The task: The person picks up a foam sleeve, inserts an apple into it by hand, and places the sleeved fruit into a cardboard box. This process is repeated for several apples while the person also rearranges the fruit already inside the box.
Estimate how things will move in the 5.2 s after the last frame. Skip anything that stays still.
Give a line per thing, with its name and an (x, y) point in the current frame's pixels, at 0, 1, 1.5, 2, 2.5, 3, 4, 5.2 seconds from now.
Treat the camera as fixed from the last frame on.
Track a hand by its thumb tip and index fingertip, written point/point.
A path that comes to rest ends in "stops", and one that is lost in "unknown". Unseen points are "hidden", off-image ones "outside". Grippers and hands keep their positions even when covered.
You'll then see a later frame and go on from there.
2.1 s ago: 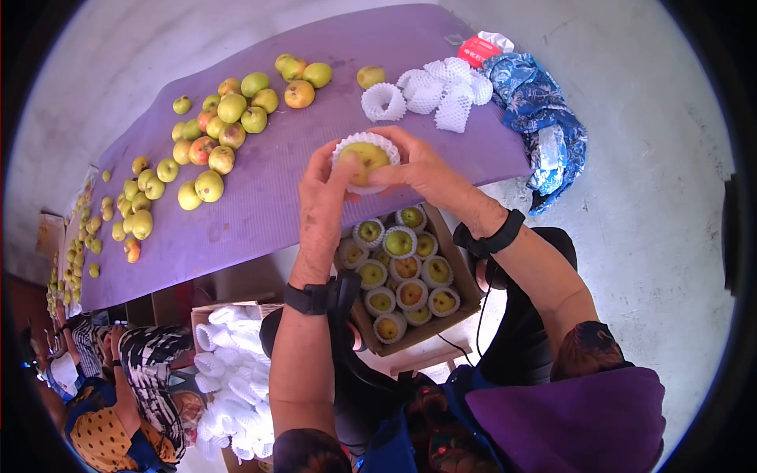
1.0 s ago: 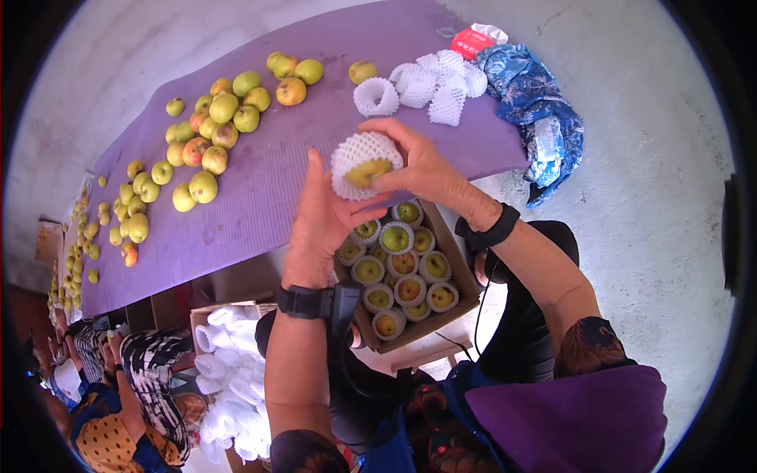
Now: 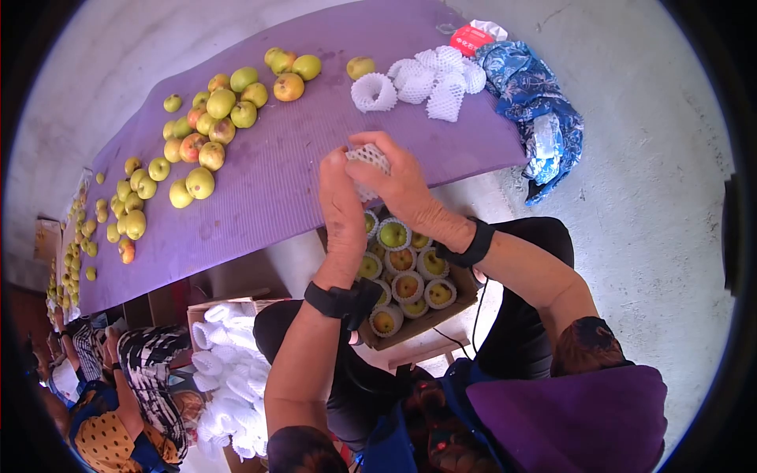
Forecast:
yellow-green apple in white foam sleeve: (367, 169) (342, 171) (339, 176) (350, 168) (359, 167) (394, 197) (380, 202) (383, 207)
left hand: (332, 160)/(346, 149) (311, 151)/(333, 148) (294, 157)/(344, 156) (338, 161)/(350, 164) (348, 162)/(351, 165) (332, 164)/(340, 168) (339, 218)/(333, 215) (346, 212)/(336, 201)
right hand: (350, 170)/(352, 147) (331, 151)/(333, 146) (349, 203)/(327, 147) (352, 171)/(348, 141) (356, 181)/(347, 149) (392, 213)/(387, 181) (381, 206)/(383, 188) (384, 198)/(384, 183)

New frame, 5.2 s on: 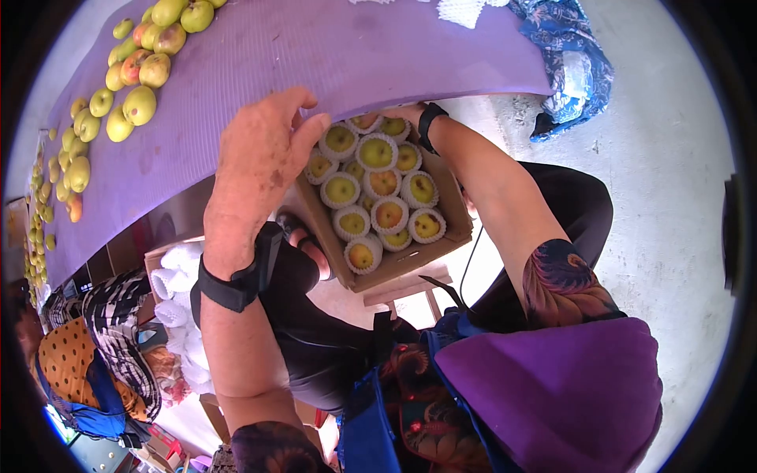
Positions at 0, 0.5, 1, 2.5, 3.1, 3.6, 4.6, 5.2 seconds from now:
white foam net sleeve: (461, 11) (461, 11) (461, 11) (463, 2) outside (395, 34) (318, 51) (316, 53)
left hand: (321, 119)/(306, 105) (315, 124)/(304, 111) (319, 124)/(306, 112) (335, 93)/(320, 82) (316, 99)/(305, 86) (312, 69)/(301, 48) (314, 78)/(304, 52) (277, 67)/(273, 42)
right hand: (368, 110)/(369, 93) (362, 132)/(355, 105) (363, 130)/(356, 106) (439, 42)/(442, 21) (461, 20)/(469, 6) (421, 7)/outside (328, 55)/(322, 25) (369, 50)/(338, 16)

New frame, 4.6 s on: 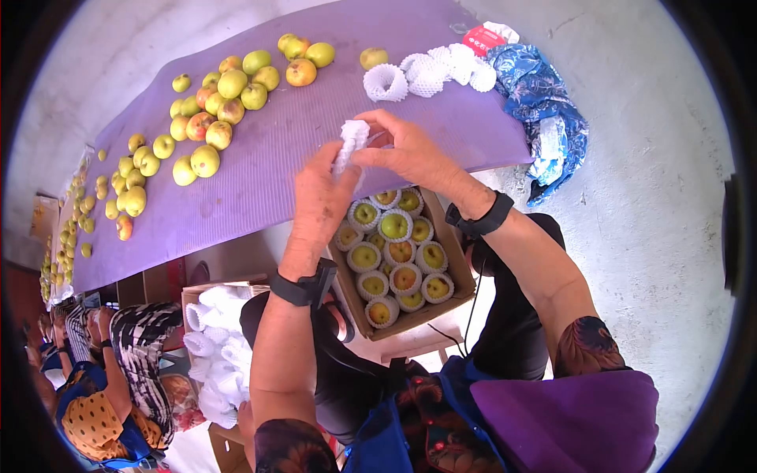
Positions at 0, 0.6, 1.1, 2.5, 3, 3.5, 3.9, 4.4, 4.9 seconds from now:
white foam net sleeve: (351, 147) (350, 148) (348, 156) (363, 166) (370, 167) (372, 172) (355, 155) (360, 153) (370, 141)
left hand: (349, 166)/(341, 146) (324, 155)/(321, 136) (332, 164)/(325, 135) (331, 140)/(346, 162) (355, 151)/(356, 158) (366, 170)/(361, 173) (338, 157)/(338, 162) (333, 154)/(335, 163) (354, 165)/(347, 163)
right hand: (359, 152)/(354, 127) (384, 146)/(364, 121) (360, 168)/(349, 132) (368, 157)/(357, 133) (375, 155)/(374, 134) (376, 161)/(373, 149) (388, 144)/(378, 130) (398, 143)/(386, 138) (386, 148)/(381, 118)

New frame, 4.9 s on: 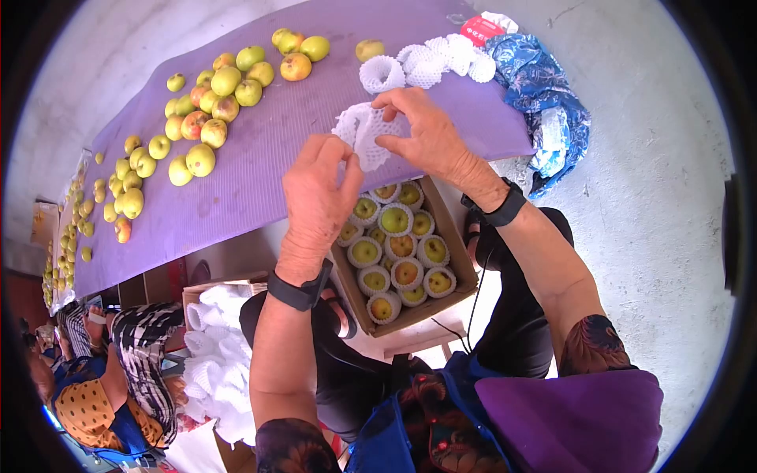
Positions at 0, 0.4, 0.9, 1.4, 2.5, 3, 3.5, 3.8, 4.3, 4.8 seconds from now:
white foam net sleeve: (365, 135) (372, 141) (377, 146) (369, 144) (364, 147) (369, 162) (355, 162) (348, 166) (341, 188) (332, 190)
left hand: (350, 159)/(343, 157) (366, 176)/(367, 170) (375, 184)/(376, 179) (361, 171)/(357, 158) (339, 148)/(331, 140) (356, 158)/(347, 150) (337, 153)/(333, 147) (323, 145)/(322, 143) (331, 162)/(311, 160) (310, 171)/(293, 164)
right hand: (383, 141)/(377, 111) (383, 141)/(378, 116) (389, 148)/(376, 128) (390, 142)/(386, 122) (384, 160)/(376, 127) (362, 194)/(347, 139) (371, 194)/(368, 173) (366, 202)/(361, 186) (351, 207)/(333, 188) (375, 209)/(360, 196)

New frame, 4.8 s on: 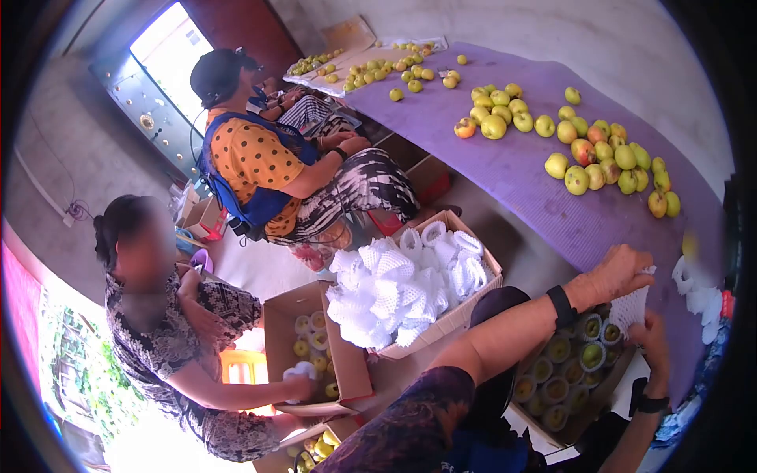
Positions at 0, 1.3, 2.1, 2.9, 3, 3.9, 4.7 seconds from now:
white foam net sleeve: (630, 304) (621, 312) (622, 332) (630, 312) (632, 314) (653, 315) (655, 317)
left hand: (644, 285)/(642, 271) (638, 291)/(632, 280) (640, 299)/(641, 289) (645, 279)/(638, 278) (645, 280)/(635, 279) (656, 274)/(652, 274) (648, 303)/(650, 290)
right hand: (627, 339)/(622, 322) (618, 328)/(610, 320) (618, 328)/(617, 307) (613, 331)/(604, 332) (613, 331)/(605, 334) (641, 323)/(631, 324) (679, 293)/(684, 268)

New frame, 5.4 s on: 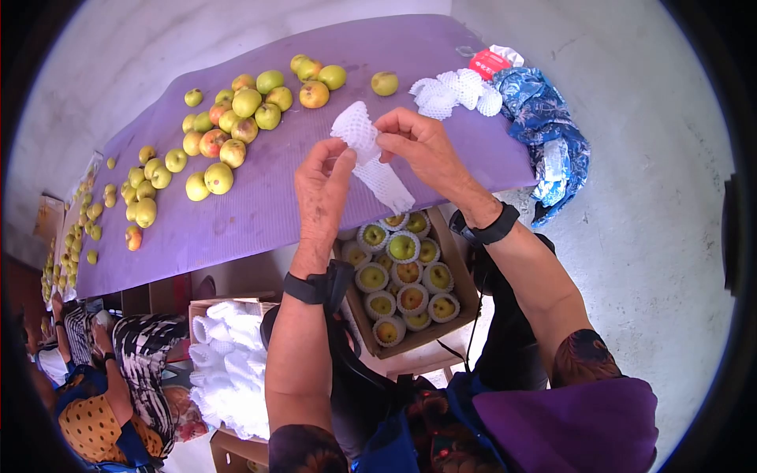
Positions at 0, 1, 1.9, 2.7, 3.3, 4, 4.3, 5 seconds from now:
white foam net sleeve: (356, 131) (357, 155) (367, 165) (363, 161) (376, 171) (364, 167) (352, 171) (374, 181)
left hand: (349, 152)/(345, 146) (348, 158)/(350, 159) (353, 156)/(359, 155) (369, 167)/(344, 136) (361, 169)/(353, 163) (351, 158)/(340, 154) (340, 154)/(330, 150) (356, 153)/(346, 144)
right hand: (381, 139)/(376, 134) (381, 156)/(371, 141) (384, 154)/(376, 134) (381, 160)/(378, 148) (394, 158)/(382, 146) (382, 157)/(372, 152) (374, 182)/(370, 165) (373, 171)/(362, 140)

